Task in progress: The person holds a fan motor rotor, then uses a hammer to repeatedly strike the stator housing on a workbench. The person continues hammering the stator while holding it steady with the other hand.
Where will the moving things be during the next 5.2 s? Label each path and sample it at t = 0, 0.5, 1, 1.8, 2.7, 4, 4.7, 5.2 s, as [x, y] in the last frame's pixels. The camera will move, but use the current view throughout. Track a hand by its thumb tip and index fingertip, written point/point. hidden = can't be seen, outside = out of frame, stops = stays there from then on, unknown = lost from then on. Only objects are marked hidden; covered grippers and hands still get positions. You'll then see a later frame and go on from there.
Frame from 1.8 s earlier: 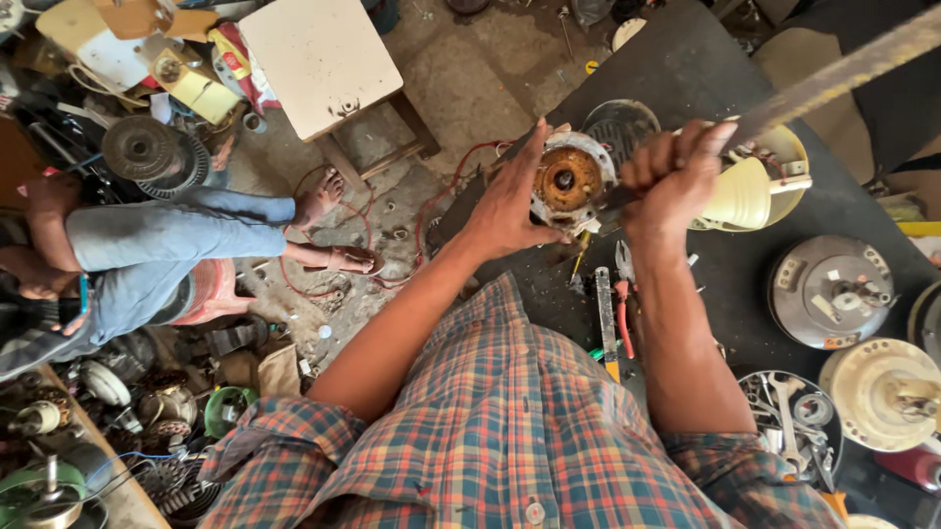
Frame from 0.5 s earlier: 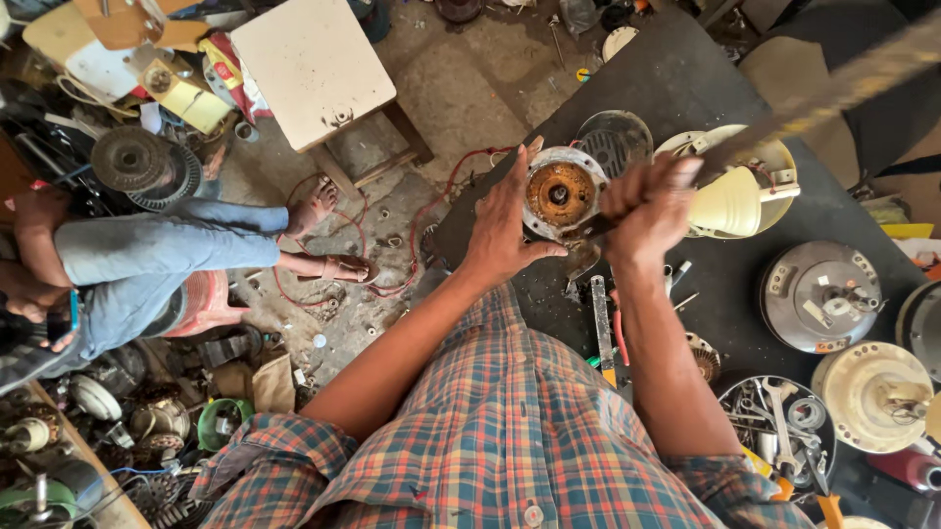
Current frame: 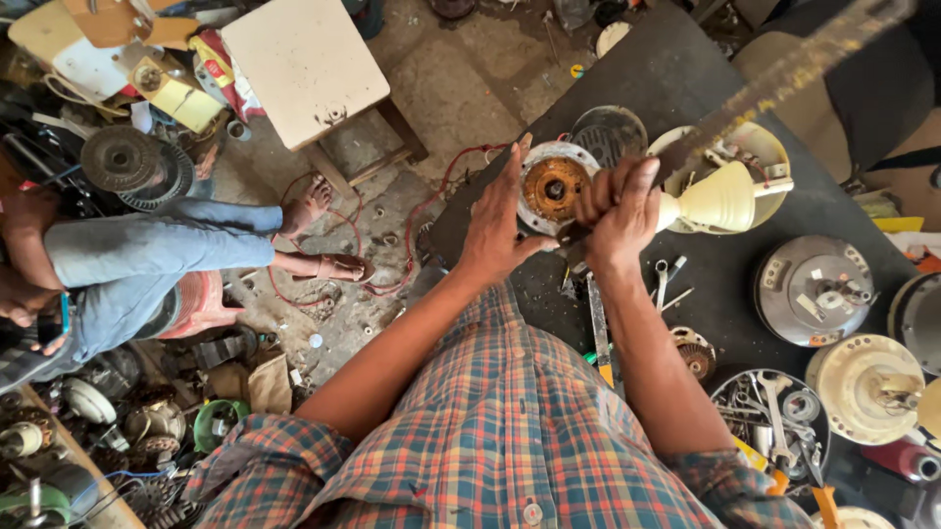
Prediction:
round metal motor housing with rusty centre: [557, 190] [559, 187] [566, 195] [556, 224] [542, 240] [540, 250] stops
long dark flat metal bar: [720, 125] [800, 163] [825, 215] [772, 274] [746, 272] [739, 263] [733, 261] [708, 240]
left hand: [559, 246]/[513, 150] [584, 237]/[535, 139] [581, 242]/[547, 144] [536, 283]/[602, 182] [515, 287]/[586, 191] [515, 298]/[585, 203] stops
right hand: [673, 162]/[632, 193] [747, 187]/[694, 212] [740, 248]/[694, 258] [713, 279]/[717, 239] [724, 272]/[669, 262] [701, 269]/[654, 262] [714, 271]/[664, 271] [682, 256]/[628, 261]

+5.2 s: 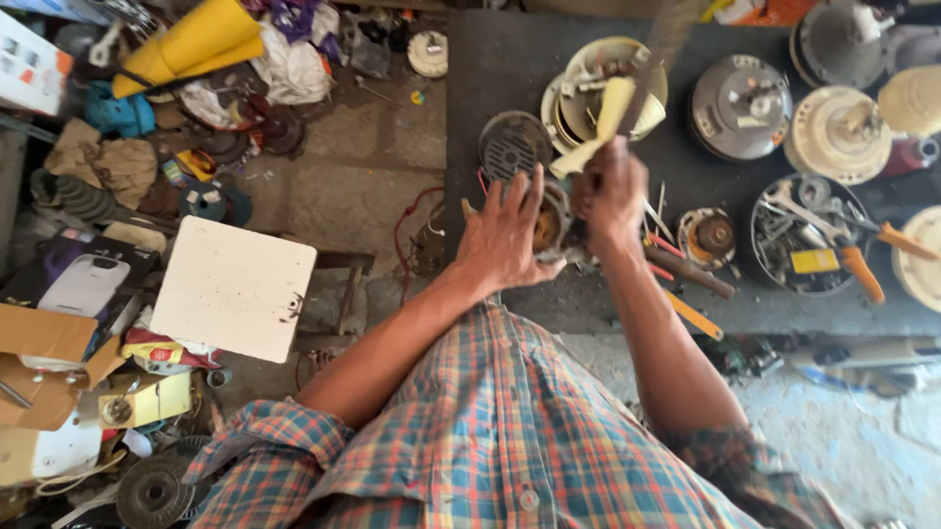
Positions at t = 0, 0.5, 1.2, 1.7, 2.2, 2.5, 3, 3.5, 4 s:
round metal motor housing with rusty centre: [541, 223] [531, 215] [526, 205] [535, 181] [544, 180] [543, 174] [541, 175] stops
long dark flat metal bar: [638, 103] [749, 137] [714, 144] [700, 131] [761, 166] stops
left hand: [561, 264]/[535, 162] [573, 251]/[523, 159] [552, 208]/[531, 141] [578, 206]/[565, 148] [587, 204]/[565, 144] [589, 206]/[564, 140] [585, 204]/[559, 142] stops
right hand: [633, 128]/[604, 167] [712, 177]/[676, 197] [673, 203]/[671, 228] [679, 195]/[706, 162] [596, 204]/[584, 183] [590, 200]/[580, 181] [593, 193]/[580, 183] [593, 194]/[582, 182] [600, 206]/[570, 183]

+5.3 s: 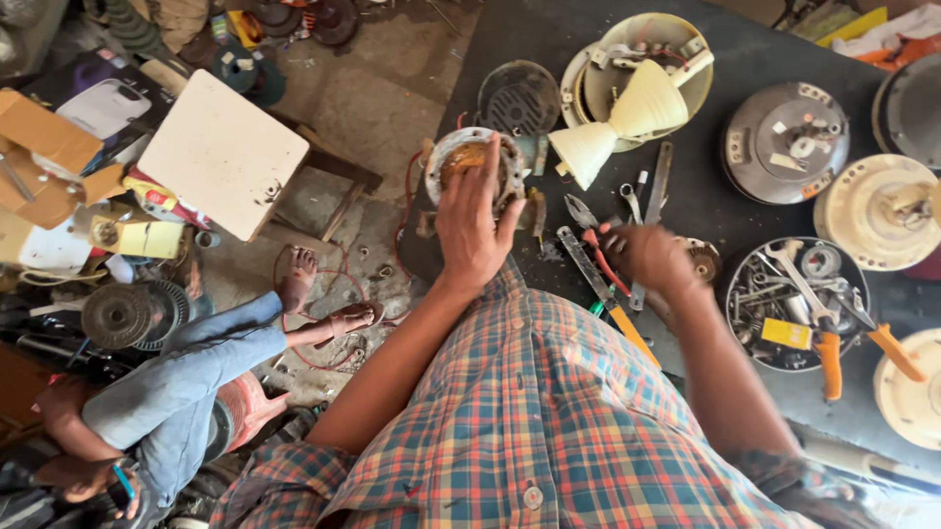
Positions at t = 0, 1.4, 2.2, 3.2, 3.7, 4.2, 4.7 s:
round metal motor housing with rusty centre: [473, 170] [472, 201] [462, 210] [478, 218] stops
flat metal bar with orange end: [607, 298] [752, 215] [599, 149] [665, 151] [676, 154] [621, 158] [609, 172]
left hand: [525, 195]/[492, 135] [475, 259]/[488, 136] [469, 270]/[476, 143] [473, 280]/[495, 149] stops
right hand: [611, 257]/[610, 233] [762, 214]/[782, 192] [621, 164]/[636, 134] [651, 177]/[594, 201] [663, 177]/[607, 199] [633, 165]/[583, 191] [615, 194]/[568, 210]

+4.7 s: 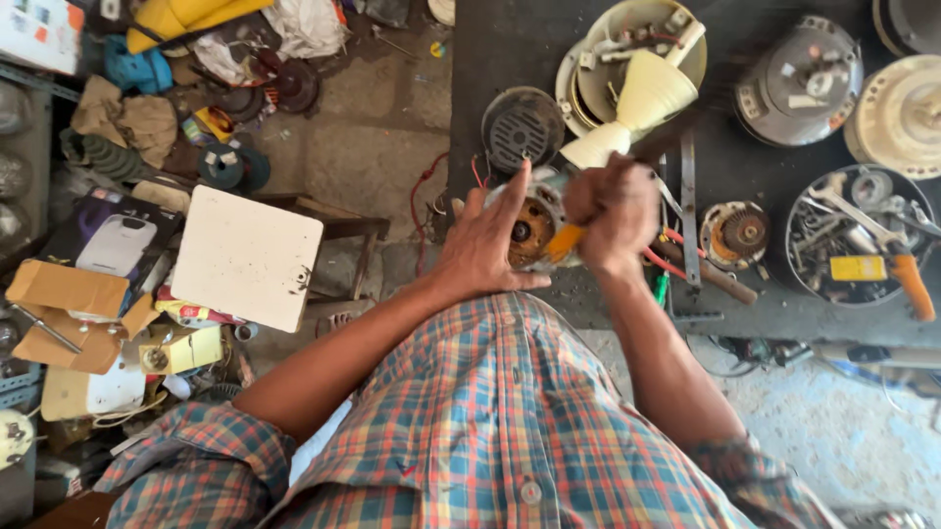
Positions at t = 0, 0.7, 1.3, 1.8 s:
flat metal bar with orange end: [650, 147] [746, 157] [762, 191] [745, 264]
left hand: [543, 284]/[521, 158] [535, 296]/[525, 168] [559, 285]/[541, 158] [545, 298]/[530, 168]
right hand: [656, 164]/[612, 193] [712, 188]/[653, 190] [734, 227]/[739, 185] [724, 258]/[715, 243]

